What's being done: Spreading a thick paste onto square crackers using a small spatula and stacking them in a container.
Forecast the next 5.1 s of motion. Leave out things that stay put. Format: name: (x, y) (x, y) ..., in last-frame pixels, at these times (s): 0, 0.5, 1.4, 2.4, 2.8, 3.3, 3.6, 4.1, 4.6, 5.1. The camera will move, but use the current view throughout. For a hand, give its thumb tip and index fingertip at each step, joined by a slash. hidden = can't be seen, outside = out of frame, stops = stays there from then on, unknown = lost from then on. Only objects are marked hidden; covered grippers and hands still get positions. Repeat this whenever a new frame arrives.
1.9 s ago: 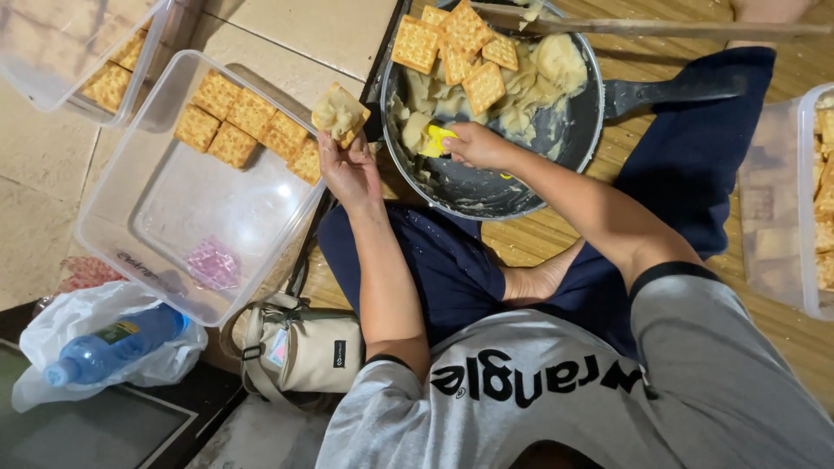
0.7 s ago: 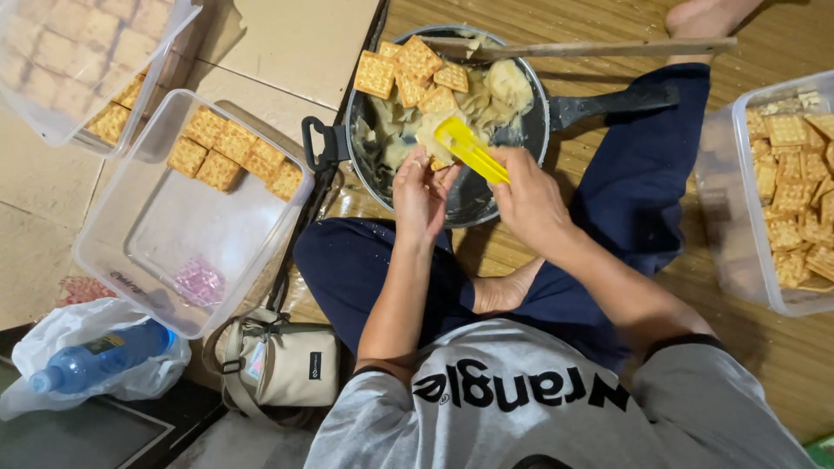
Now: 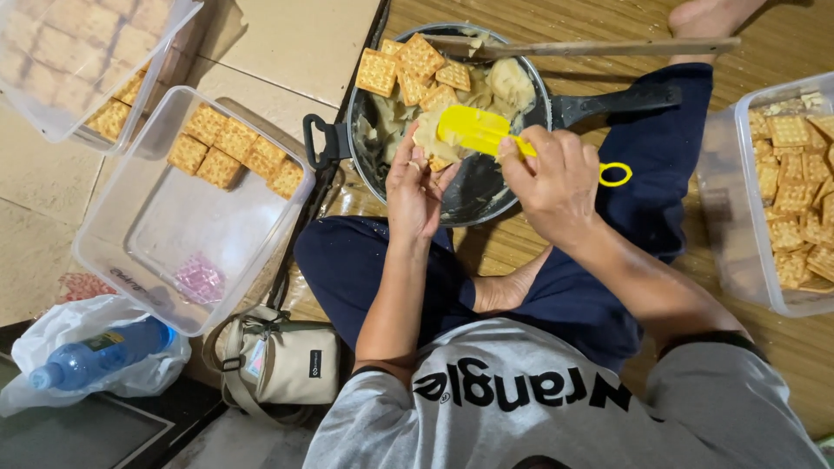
small yellow spatula: (493, 137) (473, 161) (516, 145) (458, 165) stops
square cracker spread with paste: (439, 142) (426, 128) (427, 147) (366, 147) (373, 142) (417, 151) (436, 160) (449, 160) (459, 164) (462, 169)
square golden cracker: (420, 57) (420, 57) (420, 57) (420, 57) (409, 46) (476, 123) (472, 166) (461, 168) (465, 180) (466, 177)
square golden cracker: (439, 100) (439, 100) (439, 100) (435, 102) (434, 146) stops
left hand: (416, 151)/(414, 126) (402, 151)/(396, 124) (399, 160)/(399, 126) (337, 161)/(339, 144) (318, 156)/(354, 139) (359, 151)/(394, 150) (386, 167)/(421, 161) (460, 183)/(435, 159) (467, 204)/(444, 165) (468, 194)/(447, 165)
right hand: (512, 143)/(502, 142) (490, 172)/(479, 158) (521, 175)/(523, 166) (444, 109)/(448, 101) (431, 60)/(430, 52) (506, 144)/(492, 105) (486, 174)/(494, 116) (465, 184)/(488, 131) (467, 205)/(476, 160) (467, 202)/(480, 168)

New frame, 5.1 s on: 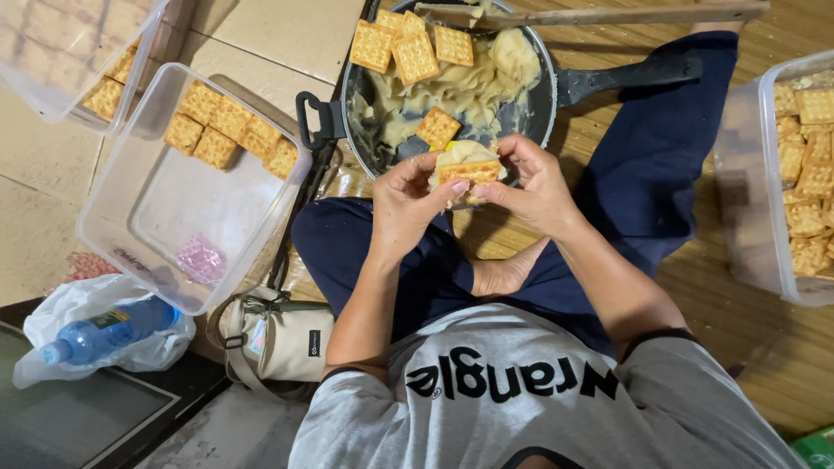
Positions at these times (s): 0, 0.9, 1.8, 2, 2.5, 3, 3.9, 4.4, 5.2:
small yellow spatula: (464, 150) (464, 150) (464, 150) (463, 157) (474, 148) (491, 145) (475, 155) (486, 148) (501, 142)
square cracker spread with paste: (467, 158) (470, 157) (394, 137) (381, 140) (390, 142) (419, 147) (434, 160) (440, 158) (452, 155)
square golden cracker: (468, 172) (471, 169) (397, 148) (386, 148) (395, 148) (425, 155) (439, 166) (445, 163) (457, 162)
left hand: (471, 187)/(450, 153) (476, 178)/(456, 151) (403, 141)/(391, 135) (397, 148)/(378, 140) (406, 144)/(391, 137) (436, 155)/(417, 134) (447, 164)/(435, 140) (450, 162)/(437, 141) (461, 166)/(444, 144)
right hand: (471, 193)/(486, 156) (478, 196)/(489, 153) (497, 168)/(499, 93) (475, 173)/(474, 114) (501, 159)/(504, 161) (502, 159)/(506, 163) (482, 166)/(499, 167) (492, 159)/(504, 162) (507, 154)/(515, 159)

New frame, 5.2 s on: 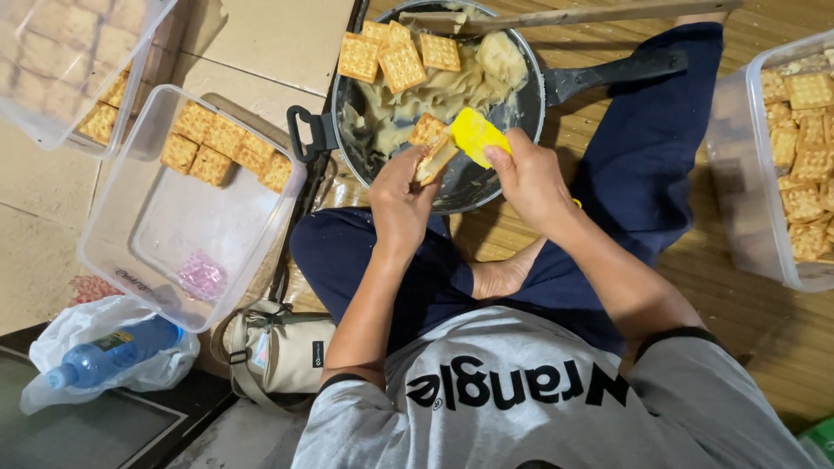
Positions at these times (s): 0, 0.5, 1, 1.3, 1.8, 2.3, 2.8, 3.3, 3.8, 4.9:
small yellow spatula: (483, 141) (462, 154) (466, 154) (464, 161) (509, 131) (553, 158) (475, 155) (541, 136) (516, 143) (535, 135)
left hand: (444, 168)/(425, 147) (440, 169)/(424, 149) (443, 170)/(427, 147) (443, 174)/(430, 151) (442, 170)/(424, 145) (448, 164)/(430, 153) (453, 170)/(438, 156) (457, 161)/(429, 149) (466, 175)/(442, 158) (455, 163)/(436, 142)
right hand: (490, 152)/(500, 157) (470, 163)/(482, 168) (474, 165)/(487, 166) (472, 171)/(486, 175) (513, 139)/(527, 143) (563, 162)/(573, 167) (488, 164)/(500, 166) (548, 143)/(558, 149) (525, 153)/(534, 158) (540, 144)/(552, 148)

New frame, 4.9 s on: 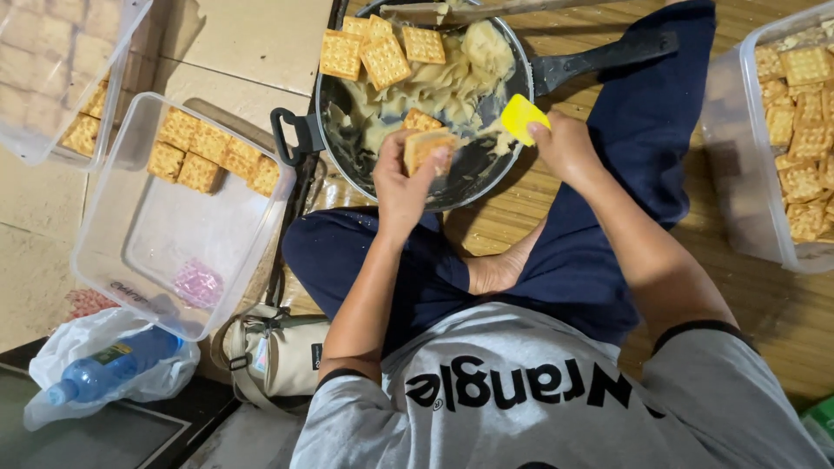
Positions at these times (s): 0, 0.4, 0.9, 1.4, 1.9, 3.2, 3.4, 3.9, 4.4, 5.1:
small yellow spatula: (526, 121) (543, 117) (479, 138) (547, 130) (484, 139) (480, 145) (470, 152) (541, 120) (511, 132) (515, 112)
square cracker spread with paste: (431, 146) (433, 150) (436, 157) (422, 142) (436, 153) (434, 157) (435, 165) (427, 145) (432, 150) (447, 155)
square golden cracker: (429, 155) (438, 157) (441, 164) (423, 150) (441, 160) (439, 163) (439, 170) (428, 153) (437, 158) (452, 162)
left hand: (444, 153)/(423, 133) (455, 157)/(434, 141) (456, 158)/(437, 147) (440, 151)/(418, 139) (459, 161)/(441, 145) (454, 159)/(437, 142) (455, 163)/(441, 148) (446, 155)/(418, 131) (453, 159)/(430, 139) (473, 160)/(447, 138)
right hand: (532, 130)/(544, 133) (547, 122)/(560, 127) (490, 147)/(502, 140) (559, 132)/(560, 141) (492, 148)/(503, 148) (494, 156)/(504, 146) (484, 159)/(495, 158) (551, 123)/(558, 136) (522, 144)/(533, 144) (522, 121)/(535, 125)

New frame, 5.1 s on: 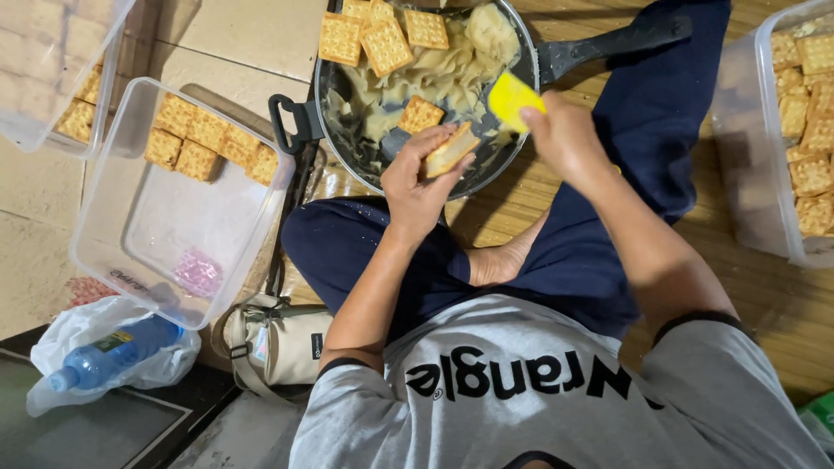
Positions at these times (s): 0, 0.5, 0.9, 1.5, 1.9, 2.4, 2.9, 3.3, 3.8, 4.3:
small yellow spatula: (519, 104) (573, 107) (473, 153) (547, 104) (557, 112) (484, 136) (558, 113) (472, 146) (509, 119) (572, 113)
square cracker spread with paste: (448, 149) (442, 147) (438, 162) (448, 144) (445, 145) (444, 151) (440, 144) (433, 152) (455, 149) (437, 148)
left hand: (475, 154)/(449, 131) (467, 160)/(442, 135) (464, 156)/(449, 137) (472, 154)/(445, 135) (461, 162)/(441, 138) (459, 155)/(444, 134) (457, 159)/(436, 137) (451, 155)/(434, 130) (465, 161)/(452, 138) (456, 168)/(420, 124)
right hand: (526, 113)/(539, 117) (582, 116)/(598, 118) (488, 162)/(506, 161) (553, 111)/(567, 119) (563, 123)/(579, 125) (496, 147)/(510, 140) (568, 120)/(581, 123) (488, 155)/(504, 151) (518, 127)/(531, 125) (579, 120)/(594, 124)

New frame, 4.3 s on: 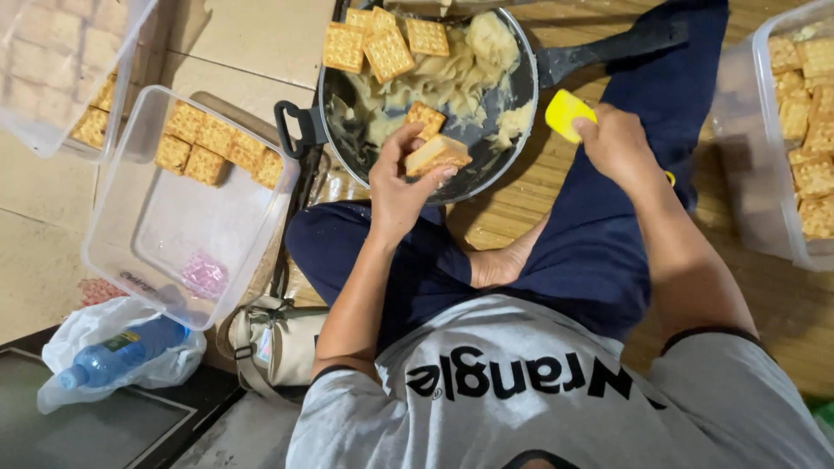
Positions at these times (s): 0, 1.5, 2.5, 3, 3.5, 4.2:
small yellow spatula: (572, 117) (457, 135) (489, 122) (498, 118) (482, 160) (487, 164)
square cracker spread with paste: (437, 151) (354, 166) (416, 152) (352, 157) (255, 177) (239, 178)
square golden cracker: (439, 160) (359, 175) (420, 159) (356, 164) (253, 174) (239, 175)
left hand: (455, 171)/(420, 129) (365, 177)/(349, 163) (432, 164)/(411, 144) (366, 168)/(340, 148) (237, 177)/(237, 182) (258, 184)/(184, 185)
right hand: (579, 124)/(595, 128) (470, 144)/(471, 159) (494, 131)/(509, 136) (504, 128)/(520, 132) (489, 168)/(502, 181) (491, 171)/(499, 175)

